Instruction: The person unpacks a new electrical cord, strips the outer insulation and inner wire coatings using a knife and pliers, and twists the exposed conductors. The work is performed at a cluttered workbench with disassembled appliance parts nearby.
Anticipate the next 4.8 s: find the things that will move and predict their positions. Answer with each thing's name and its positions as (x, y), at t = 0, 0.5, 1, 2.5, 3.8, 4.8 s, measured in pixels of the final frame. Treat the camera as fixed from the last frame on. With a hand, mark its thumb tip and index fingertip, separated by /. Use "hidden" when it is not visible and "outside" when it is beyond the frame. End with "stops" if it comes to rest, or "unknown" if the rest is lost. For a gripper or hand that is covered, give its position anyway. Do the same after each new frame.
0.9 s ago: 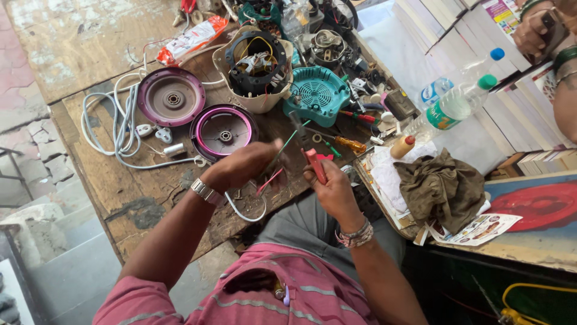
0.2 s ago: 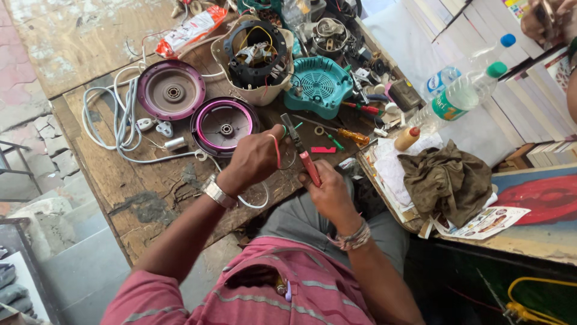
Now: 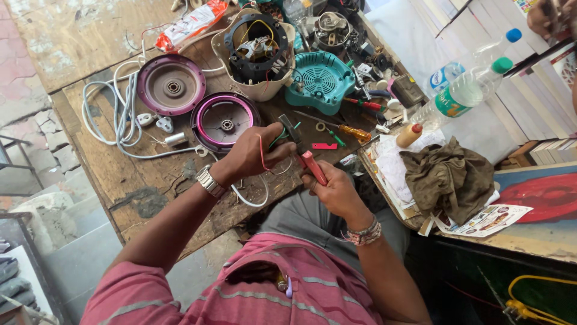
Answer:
red-handled pliers: (303, 152) (300, 147) (299, 148) (397, 177) (402, 185) (402, 185)
white electrical cord with red and green wire ends: (245, 201) (247, 200) (248, 199) (256, 164) (257, 142) (246, 226)
left hand: (293, 147)/(272, 142) (291, 144)/(268, 146) (290, 142)/(268, 148) (255, 133)/(262, 122) (235, 154)/(235, 144) (271, 198)/(266, 186)
right hand: (302, 179)/(304, 172) (301, 174)/(300, 172) (301, 172)/(297, 167) (387, 197)/(398, 187) (376, 140)/(374, 139) (321, 176)/(313, 172)

